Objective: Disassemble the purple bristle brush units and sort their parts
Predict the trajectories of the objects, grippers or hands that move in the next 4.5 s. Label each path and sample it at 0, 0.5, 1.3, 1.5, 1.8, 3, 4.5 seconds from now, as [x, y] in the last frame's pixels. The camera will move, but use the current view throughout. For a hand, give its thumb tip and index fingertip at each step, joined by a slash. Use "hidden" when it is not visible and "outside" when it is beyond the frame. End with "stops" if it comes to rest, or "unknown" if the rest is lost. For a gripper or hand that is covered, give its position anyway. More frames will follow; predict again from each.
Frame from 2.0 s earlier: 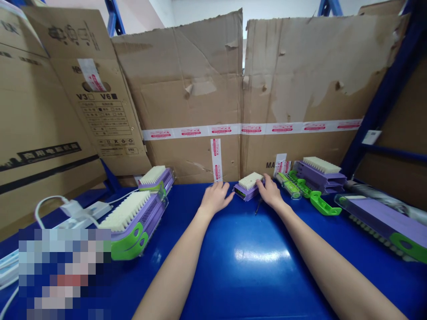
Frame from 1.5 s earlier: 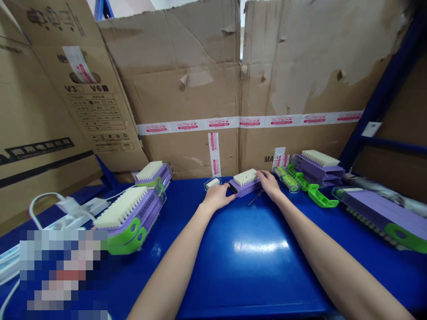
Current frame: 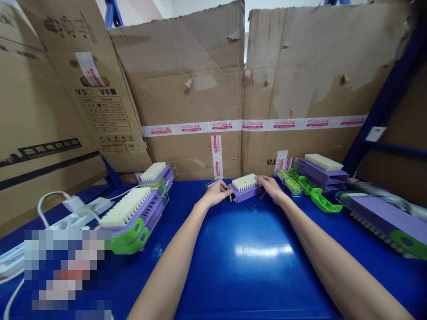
purple bristle brush body: [246, 188] [248, 186] [259, 184] stops
small green pusher plate: [230, 196] [224, 197] [210, 174] [219, 177] [233, 180] [230, 183] [225, 184]
metal coil spring: hidden [230, 191] [227, 175] [229, 180] [245, 184] [237, 184] [232, 184]
left hand: [233, 192]/[227, 189] [226, 192]/[227, 187] [207, 177]/[211, 170] [216, 180]/[219, 171] [227, 188]/[229, 173] [234, 176]/[232, 174] [225, 183]/[228, 179]
right hand: [256, 177]/[253, 178] [261, 175]/[259, 175] [248, 177]/[249, 166] [229, 187]/[229, 173] [238, 179]/[235, 179] [245, 175]/[244, 174] [231, 177]/[232, 181]

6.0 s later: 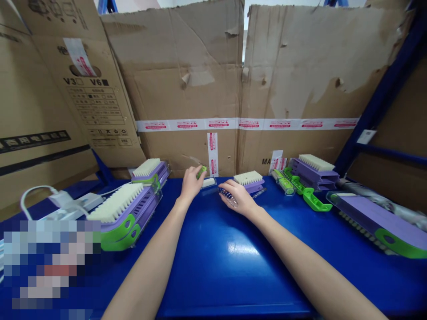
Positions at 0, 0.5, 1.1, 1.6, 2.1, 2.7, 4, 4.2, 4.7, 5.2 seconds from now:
small green pusher plate: [201, 172] [210, 181] [211, 180] [211, 180] [211, 180] [211, 181] [212, 193] [214, 218] [289, 206] [296, 200]
metal coil spring: [226, 195] [231, 184] [257, 159] [274, 187] [303, 205] hidden [313, 212] stops
clear plastic holder with white insert: [209, 183] [209, 183] [212, 182] [211, 182] [212, 182] [211, 182] [212, 193] [212, 218] [287, 208] [294, 202]
left hand: [206, 172]/[205, 167] [210, 184]/[210, 176] [207, 184]/[210, 176] [209, 186]/[210, 176] [210, 185]/[211, 176] [210, 186]/[212, 176] [212, 178]/[211, 179] stops
right hand: [222, 194]/[216, 189] [223, 186]/[225, 188] [255, 165]/[260, 165] [271, 199]/[277, 201] [309, 211]/[314, 216] [305, 206]/[305, 208] [213, 197]/[213, 194] [220, 231]/[214, 226] [294, 212]/[290, 204] [299, 205]/[306, 210]

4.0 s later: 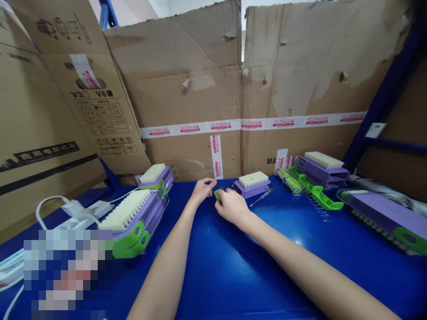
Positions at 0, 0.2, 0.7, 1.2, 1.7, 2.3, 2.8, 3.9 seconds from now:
purple bristle brush body: [252, 185] [252, 185] [252, 185] [252, 185] [252, 185] [252, 185] [247, 186] [230, 186]
small green pusher plate: [219, 196] [222, 222] [299, 206] [306, 200] [305, 194] [305, 195] [307, 198] [307, 198]
clear plastic holder with white insert: [219, 196] [221, 223] [297, 209] [304, 202] [304, 197] [304, 198] [307, 201] [307, 201]
right hand: [220, 200]/[220, 197] [229, 234]/[222, 229] [304, 212]/[300, 204] [310, 205]/[318, 210] [308, 199]/[316, 205] [303, 198]/[312, 201] [256, 175]/[261, 173] [232, 196]/[236, 178]

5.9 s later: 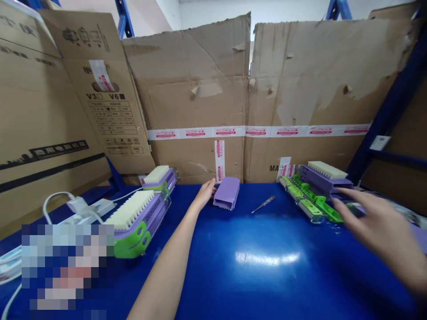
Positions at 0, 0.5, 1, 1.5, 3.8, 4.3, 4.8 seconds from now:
purple bristle brush body: [227, 193] [228, 193] [244, 197] [244, 197] hidden [360, 213] [356, 207]
purple brush with clear end cap: [407, 224] [308, 203] [254, 192] [219, 185] [219, 195] stops
left hand: [216, 178]/[220, 184] [222, 189]/[221, 185] [232, 196]/[225, 188] [206, 172]/[218, 179] [214, 179]/[213, 183] [214, 179]/[213, 184] [214, 178]/[210, 178]

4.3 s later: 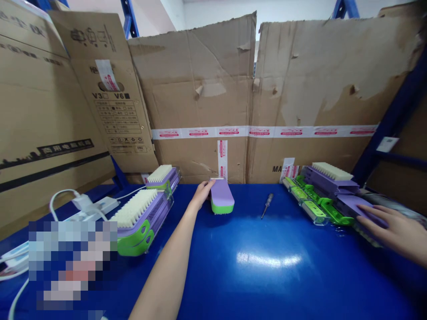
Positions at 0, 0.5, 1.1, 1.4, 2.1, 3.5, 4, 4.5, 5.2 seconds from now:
purple bristle brush body: [366, 216] [362, 210] [379, 220] stops
purple brush with clear end cap: [222, 196] [224, 196] [223, 194] [225, 195] [236, 198] [239, 197] [237, 197] [235, 197] [227, 190]
green U-shaped end clip: [222, 208] [224, 209] [222, 206] [231, 205] [241, 211] [248, 193] [248, 193] [246, 194] [250, 194]
left hand: [216, 178]/[216, 183] [217, 178]/[213, 178] [218, 178]/[214, 180] [222, 180]/[222, 188] [227, 184]/[227, 185] [242, 205]/[232, 187] [240, 201]/[227, 190] [238, 203]/[227, 192] [224, 189]/[215, 185]
right hand: [353, 218]/[355, 207] [347, 194]/[351, 188] [217, 207]/[225, 191] [231, 197]/[234, 187] [248, 192]/[245, 190] unknown

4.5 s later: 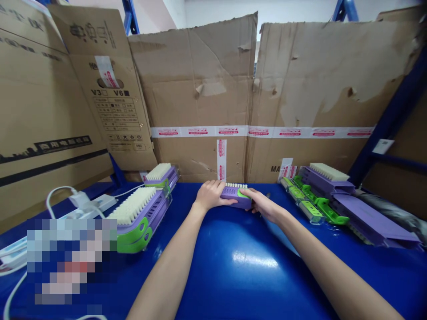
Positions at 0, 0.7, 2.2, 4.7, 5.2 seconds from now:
purple brush with clear end cap: [234, 196] [225, 189] [208, 180] stops
green U-shaped end clip: [244, 193] [248, 193] [257, 185] hidden hidden
left hand: [236, 202]/[225, 191] [222, 188]/[213, 184] [203, 176]/[203, 183] stops
right hand: [241, 189]/[238, 193] [248, 185]/[239, 189] [251, 186]/[260, 193] unknown

